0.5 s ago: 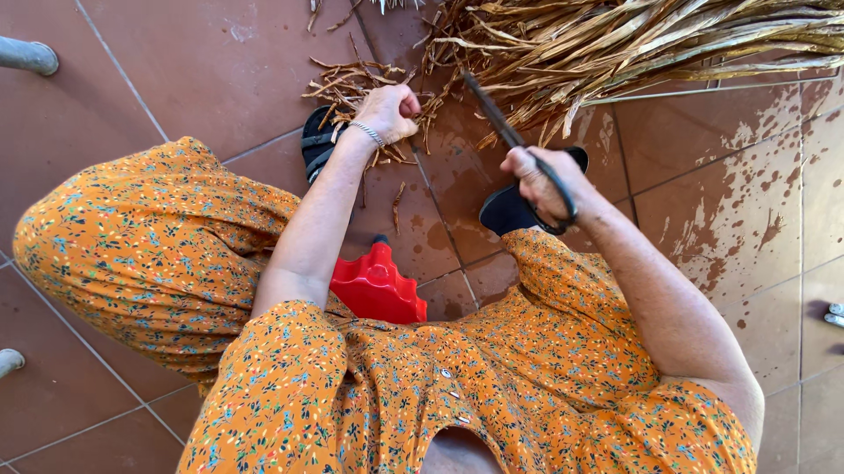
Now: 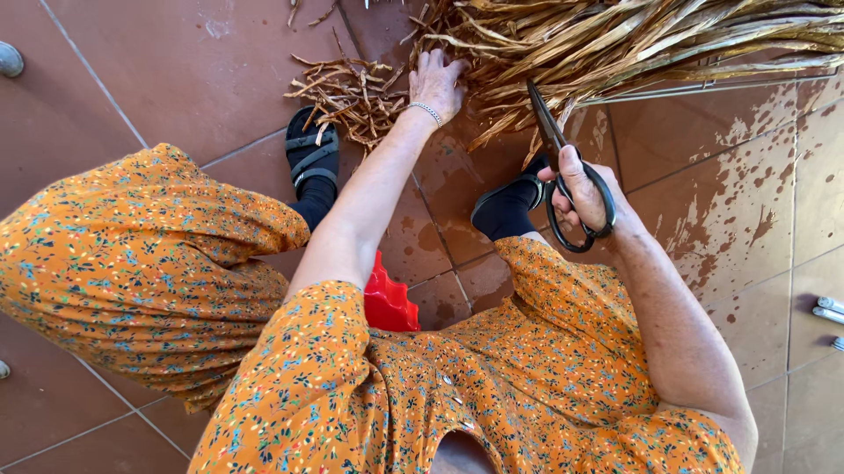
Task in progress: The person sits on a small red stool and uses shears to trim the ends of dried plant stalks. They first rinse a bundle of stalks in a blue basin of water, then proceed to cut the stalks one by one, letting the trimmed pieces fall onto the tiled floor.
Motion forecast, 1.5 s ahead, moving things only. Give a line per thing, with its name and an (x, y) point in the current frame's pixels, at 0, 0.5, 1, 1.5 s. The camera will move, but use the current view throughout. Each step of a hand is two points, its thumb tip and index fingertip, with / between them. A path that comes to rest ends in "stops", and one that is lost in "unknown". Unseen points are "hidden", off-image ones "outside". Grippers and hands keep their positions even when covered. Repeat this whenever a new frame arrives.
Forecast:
black metal shears: (562, 163) (545, 156) (526, 155) (530, 157)
left hand: (464, 94)/(468, 67) (443, 74)/(443, 72) (445, 98)/(441, 105) (433, 102)/(434, 108)
right hand: (565, 149)/(545, 181) (562, 160)/(533, 176) (536, 149)/(514, 174) (539, 153)/(517, 178)

